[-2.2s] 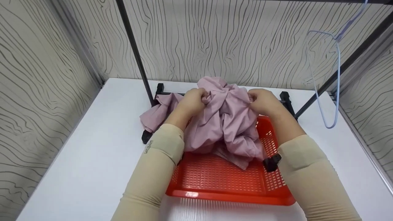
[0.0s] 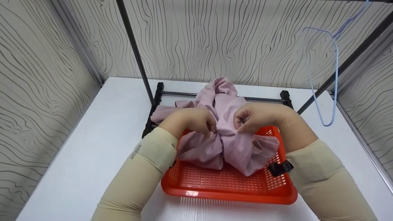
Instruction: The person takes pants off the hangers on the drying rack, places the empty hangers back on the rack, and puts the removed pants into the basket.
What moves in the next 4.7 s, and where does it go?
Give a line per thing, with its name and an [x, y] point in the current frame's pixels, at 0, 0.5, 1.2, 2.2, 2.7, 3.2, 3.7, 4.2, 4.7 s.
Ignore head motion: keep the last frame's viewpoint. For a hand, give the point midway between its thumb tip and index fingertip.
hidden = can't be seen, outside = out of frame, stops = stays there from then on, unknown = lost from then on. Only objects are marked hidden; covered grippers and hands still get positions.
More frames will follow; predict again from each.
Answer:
left hand: [215, 141] [212, 149] [207, 155] unknown
right hand: [246, 136] [243, 149] [244, 156] [242, 160] [245, 150] [251, 112] [246, 104] [240, 115] [246, 120]

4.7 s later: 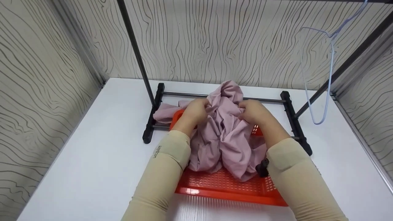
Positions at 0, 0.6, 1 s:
pink pants: [223, 133] [224, 128] [227, 123]
left hand: [213, 117] [209, 111] [211, 104]
right hand: [246, 121] [247, 114] [254, 105]

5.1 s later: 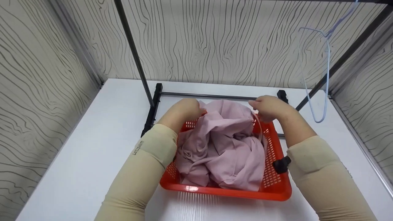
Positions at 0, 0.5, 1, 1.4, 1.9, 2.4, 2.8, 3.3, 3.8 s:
pink pants: [223, 147] [224, 147] [225, 147] [225, 146] [224, 142] [225, 141] [226, 139] [225, 149] [225, 150]
left hand: [206, 118] [217, 116] [223, 126] [224, 122] [220, 114] [219, 114] [219, 108] [222, 133] [222, 131]
right hand: [256, 113] [248, 113] [242, 120] [241, 118] [245, 113] [249, 108] [253, 106] [254, 125] [250, 128]

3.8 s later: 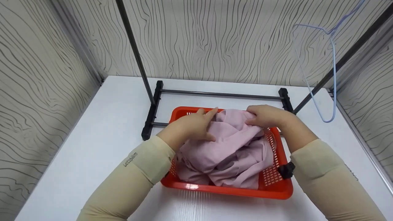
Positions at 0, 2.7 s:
right hand: [252, 126] [235, 152]

